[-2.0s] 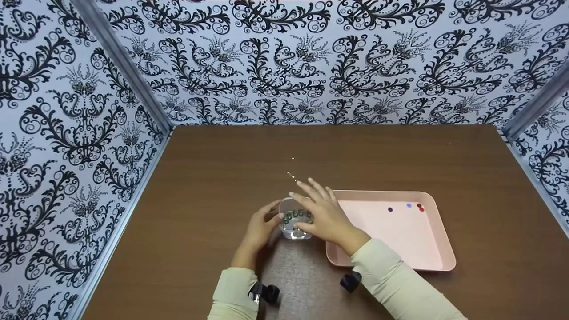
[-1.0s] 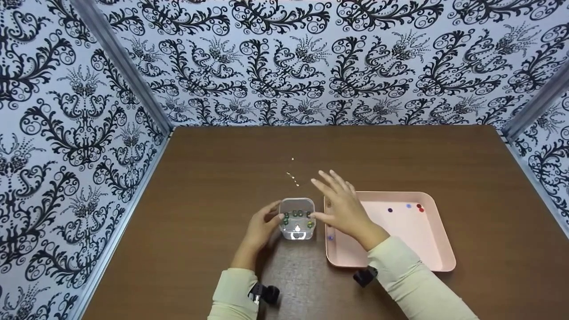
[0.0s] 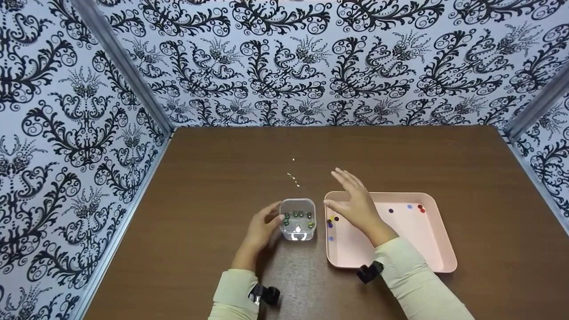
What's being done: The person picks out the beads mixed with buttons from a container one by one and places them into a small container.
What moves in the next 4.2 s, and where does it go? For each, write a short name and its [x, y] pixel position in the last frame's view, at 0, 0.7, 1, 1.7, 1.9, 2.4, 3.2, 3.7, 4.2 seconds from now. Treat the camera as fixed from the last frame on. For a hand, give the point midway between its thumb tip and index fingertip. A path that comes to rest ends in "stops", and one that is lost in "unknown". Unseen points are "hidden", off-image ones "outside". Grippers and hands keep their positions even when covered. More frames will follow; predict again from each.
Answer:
right hand: [329, 189] [334, 188] [335, 189] [336, 191] [336, 192] [336, 194] [335, 197] [335, 200] [335, 202]

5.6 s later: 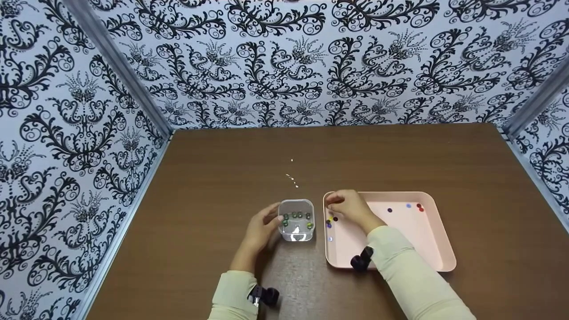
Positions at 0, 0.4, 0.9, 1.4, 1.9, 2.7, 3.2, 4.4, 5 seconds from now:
right hand: [330, 207] [329, 207] [329, 208] [329, 208] [329, 208] [330, 207] [333, 202] [336, 197] [333, 196]

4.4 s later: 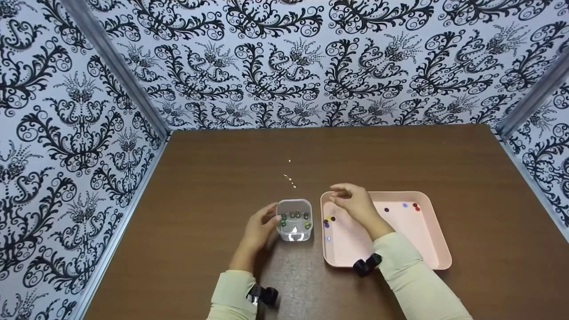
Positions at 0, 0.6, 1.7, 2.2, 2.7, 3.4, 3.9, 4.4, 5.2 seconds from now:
small translucent greenish glass bead: [332, 197] [331, 197] [324, 198] [320, 198] [316, 201] [310, 205] [306, 208] [302, 210] [297, 213]
right hand: [333, 196] [331, 196] [326, 197] [321, 198] [316, 201] [309, 207] [306, 210] [302, 212] [297, 215]

